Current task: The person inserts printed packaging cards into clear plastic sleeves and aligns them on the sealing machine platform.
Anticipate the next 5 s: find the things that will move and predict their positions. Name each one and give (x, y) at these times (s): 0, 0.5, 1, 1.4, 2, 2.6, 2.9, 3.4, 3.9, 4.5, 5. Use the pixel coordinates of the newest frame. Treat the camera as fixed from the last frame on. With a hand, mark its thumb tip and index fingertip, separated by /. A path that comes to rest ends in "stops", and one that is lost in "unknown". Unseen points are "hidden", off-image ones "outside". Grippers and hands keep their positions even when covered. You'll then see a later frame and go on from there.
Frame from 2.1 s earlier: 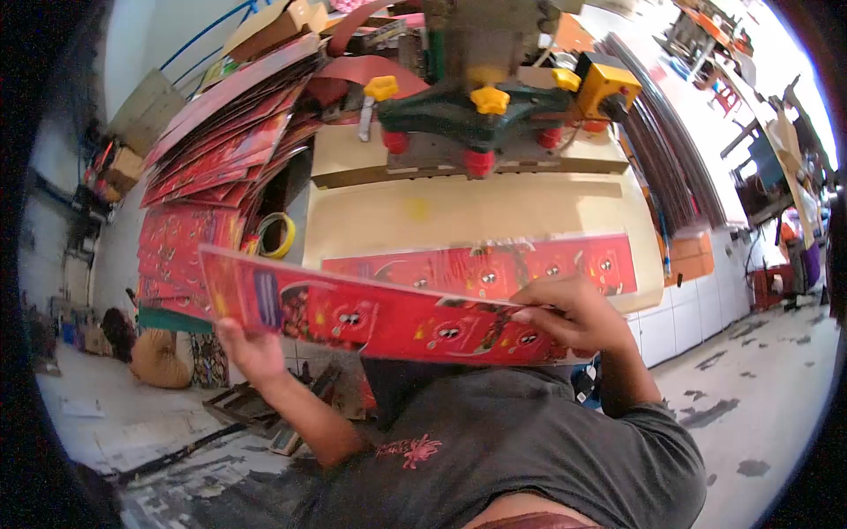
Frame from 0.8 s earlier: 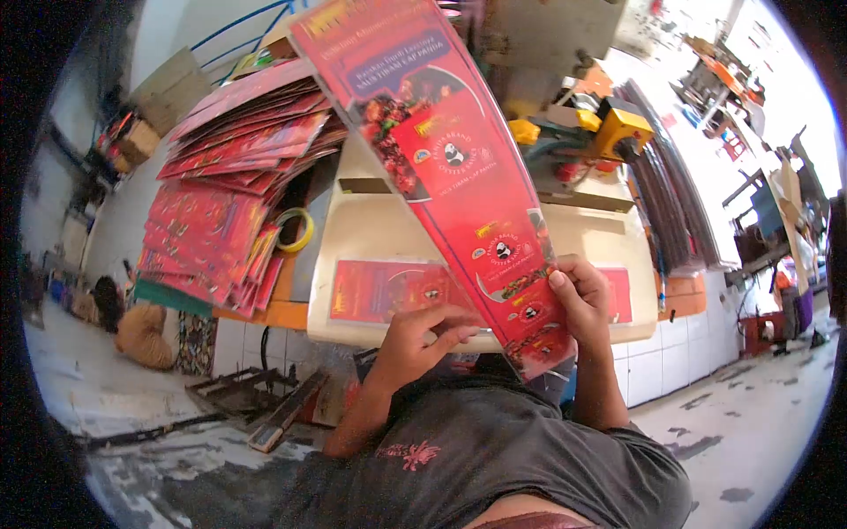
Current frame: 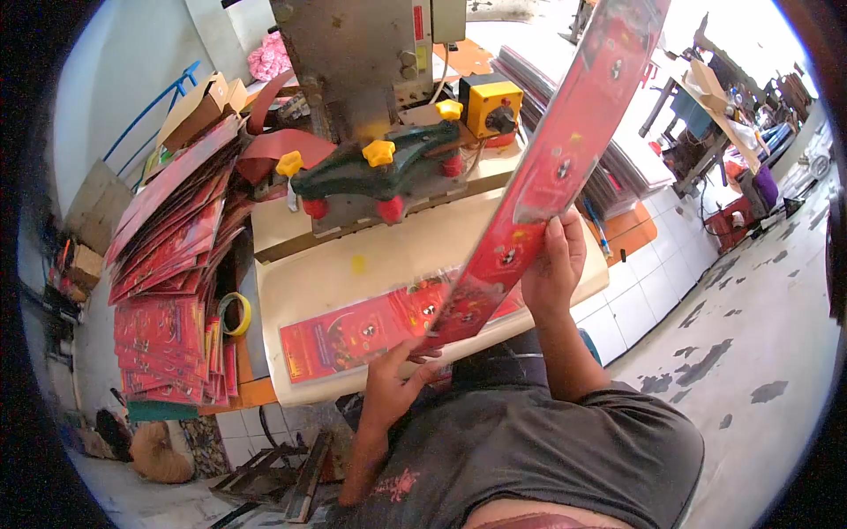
red printed card in clear sleeve: (536, 205) (501, 220) (426, 292) (415, 254) (417, 242) (399, 252) (393, 250) (394, 250) (414, 243) (411, 245) (397, 250)
left hand: (438, 364)/(427, 340) (348, 335)/(350, 317) (253, 325)/(263, 322) (276, 293)/(264, 276) (277, 281)/(271, 271) (275, 283)/(270, 277) (279, 280)/(272, 274) (278, 281)/(272, 274) (277, 281)/(271, 274) (274, 286)/(268, 275) (277, 302)/(276, 294)
right hand: (559, 222)/(550, 212) (548, 219)/(547, 186) (594, 211)/(583, 203) (545, 204)/(544, 197) (530, 204)/(528, 196) (527, 201)/(526, 193) (524, 198)/(527, 192) (524, 199)/(526, 190) (528, 200)/(527, 193) (529, 199)/(529, 193) (540, 212)/(534, 207)

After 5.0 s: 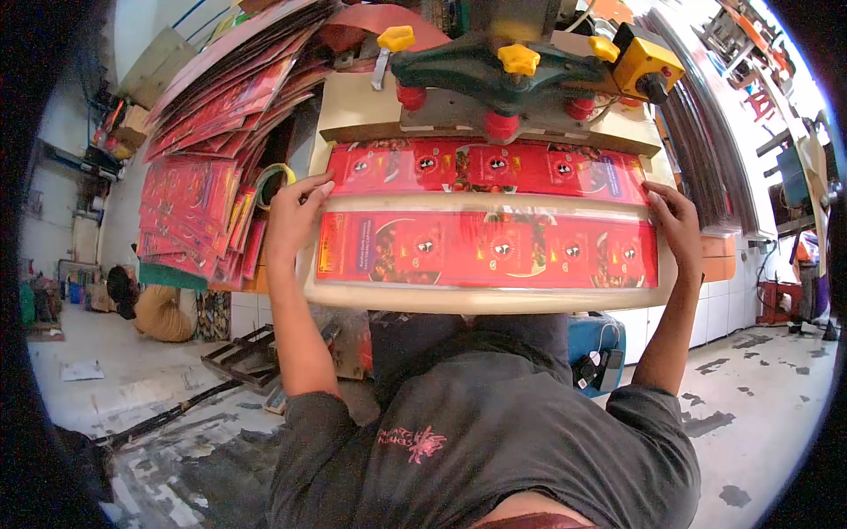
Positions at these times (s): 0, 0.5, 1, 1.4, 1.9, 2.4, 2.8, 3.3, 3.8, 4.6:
red printed card in clear sleeve: (490, 169) (495, 166) (498, 168) (498, 167) (501, 166) (503, 165) (505, 167) (498, 166) (496, 167) (471, 203)
left hand: (328, 186)/(329, 176) (326, 188)/(325, 181) (329, 185)/(326, 176) (329, 186)/(326, 177) (326, 187)/(325, 176) (329, 188)/(325, 178) (327, 188)/(325, 178) (338, 166)/(328, 155) (340, 168)/(328, 156) (286, 202)/(284, 195)
right hand: (651, 195)/(645, 186) (654, 206)/(650, 195) (655, 206)/(651, 195) (654, 207)/(650, 196) (654, 206)/(651, 195) (656, 206)/(652, 195) (656, 206)/(652, 196) (641, 182)/(641, 170) (643, 179)/(645, 166) (666, 203)/(665, 191)

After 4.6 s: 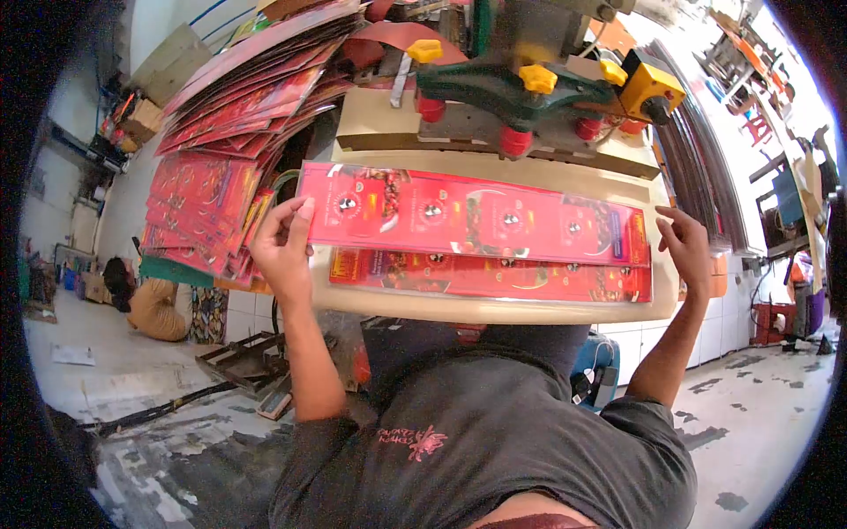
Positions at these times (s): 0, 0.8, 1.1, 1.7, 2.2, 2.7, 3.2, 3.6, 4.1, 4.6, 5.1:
red printed card in clear sleeve: (483, 217) (452, 251) (454, 255) (496, 240) (449, 254) (453, 233) (442, 240) (478, 243) (385, 259) (392, 301) (396, 257)
thin clear plastic strip: hidden hidden (276, 221) (421, 106) (655, 185) (718, 226) hidden hidden hidden hidden hidden
thin clear plastic strip: hidden hidden hidden hidden hidden hidden hidden hidden (717, 244) (723, 271) (592, 340)
left hand: (310, 204)/(307, 198) (292, 252)/(272, 235) (294, 252)/(274, 235) (294, 262)/(235, 234) (306, 265)/(303, 259) (245, 244)/(249, 247) (228, 258)/(219, 242) (241, 257)/(245, 251) (214, 270)/(210, 260) (219, 261)/(222, 255) (225, 256)/(230, 245)
right hand: (659, 222)/(659, 212) (289, 175)/(298, 154) (292, 167)/(301, 151) (456, 16)/(453, 27) (580, 279)/(573, 269) (765, 244)/(765, 242) (609, 231)/(607, 194) (594, 215)/(593, 211) (752, 240)/(750, 238) (732, 271)/(726, 270) (636, 305)/(626, 280)

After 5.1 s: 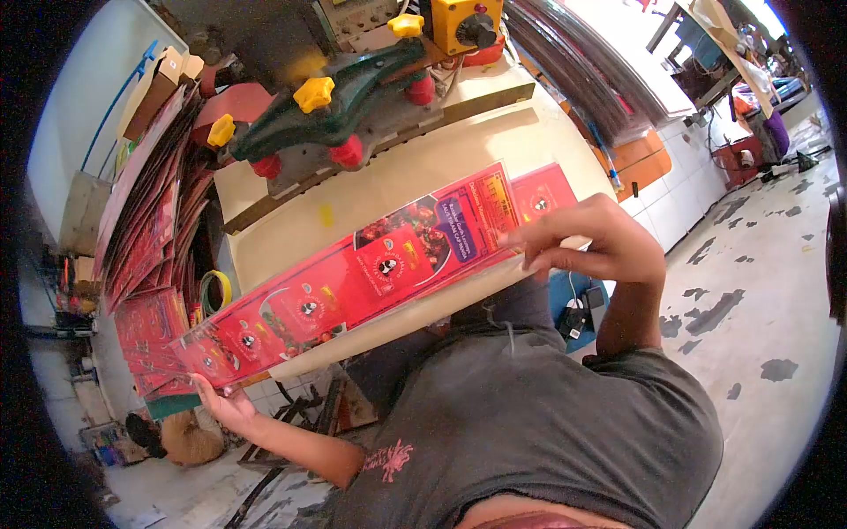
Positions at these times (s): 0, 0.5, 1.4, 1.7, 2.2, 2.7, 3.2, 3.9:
red printed card in clear sleeve: (324, 302) (326, 287) (178, 325) (92, 226) (136, 184) stops
red printed card in clear sleeve: (540, 198) (540, 198) (540, 198) (540, 198) (540, 198) (540, 198) (424, 257) (421, 258)
left hand: (194, 377)/(194, 364) (199, 373)/(201, 365) (155, 361)/(147, 351) (75, 269)/(84, 254) (128, 227)/(116, 230) (264, 331)/(250, 327) (271, 325)/(260, 323) (226, 340)/(226, 341)
right hand: (542, 256)/(512, 239) (555, 175)/(540, 171) (483, 224)/(474, 231) (482, 223)/(475, 228) (561, 179)/(556, 176) (569, 179)/(574, 177) (579, 170)/(577, 172) (582, 174)/(574, 165)

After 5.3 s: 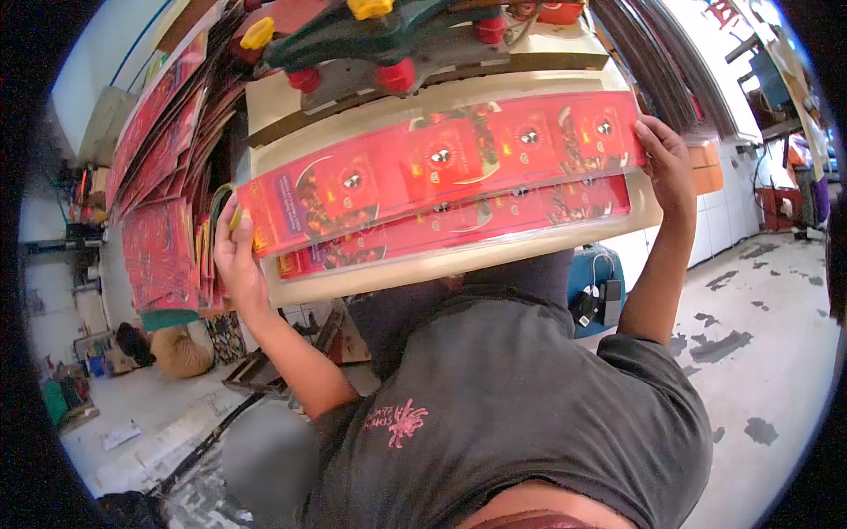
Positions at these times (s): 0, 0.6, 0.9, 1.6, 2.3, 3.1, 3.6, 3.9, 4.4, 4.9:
red printed card in clear sleeve: (437, 159) (442, 159) (446, 163) (427, 126) stops
left hand: (241, 216)/(235, 197) (245, 216)/(229, 196) (264, 201)/(255, 182) (267, 169)/(262, 160) (266, 168)/(262, 161) (267, 169)/(264, 164) (266, 181)/(264, 176) stops
right hand: (641, 125)/(628, 121) (638, 131)/(630, 123) (626, 131)/(623, 124) (591, 94)/(591, 88) (589, 92)/(590, 83) (594, 95)/(596, 88) (599, 107)/(594, 98) (601, 120)/(592, 110) stops

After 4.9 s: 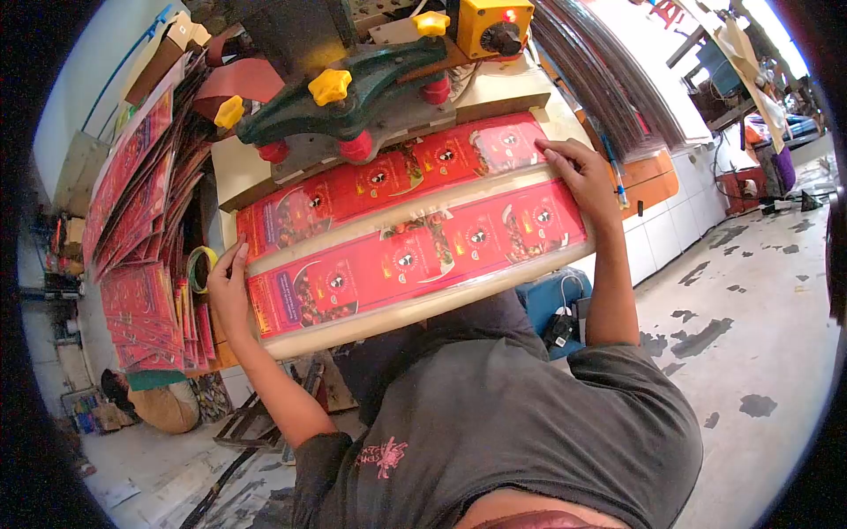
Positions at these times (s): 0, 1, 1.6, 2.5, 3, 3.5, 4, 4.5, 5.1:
red printed card in clear sleeve: (384, 177) (382, 178) (383, 178) (382, 177) (383, 178) (382, 176) (387, 190) (374, 223) (306, 305)
left hand: (243, 246)/(240, 238) (242, 247)/(239, 237) (242, 247)/(238, 238) (242, 247)/(239, 237) (242, 247)/(238, 238) (238, 251)/(234, 239) (231, 256)/(232, 250) (217, 298)/(211, 286) (217, 364)/(196, 352)
right hand: (551, 154)/(544, 144) (550, 154)/(543, 144) (550, 153)/(542, 143) (552, 153)/(545, 145) (555, 151)/(547, 140) (562, 152)/(553, 146) (576, 159)/(563, 151) (587, 148)/(573, 147) (186, 292)/(165, 267)

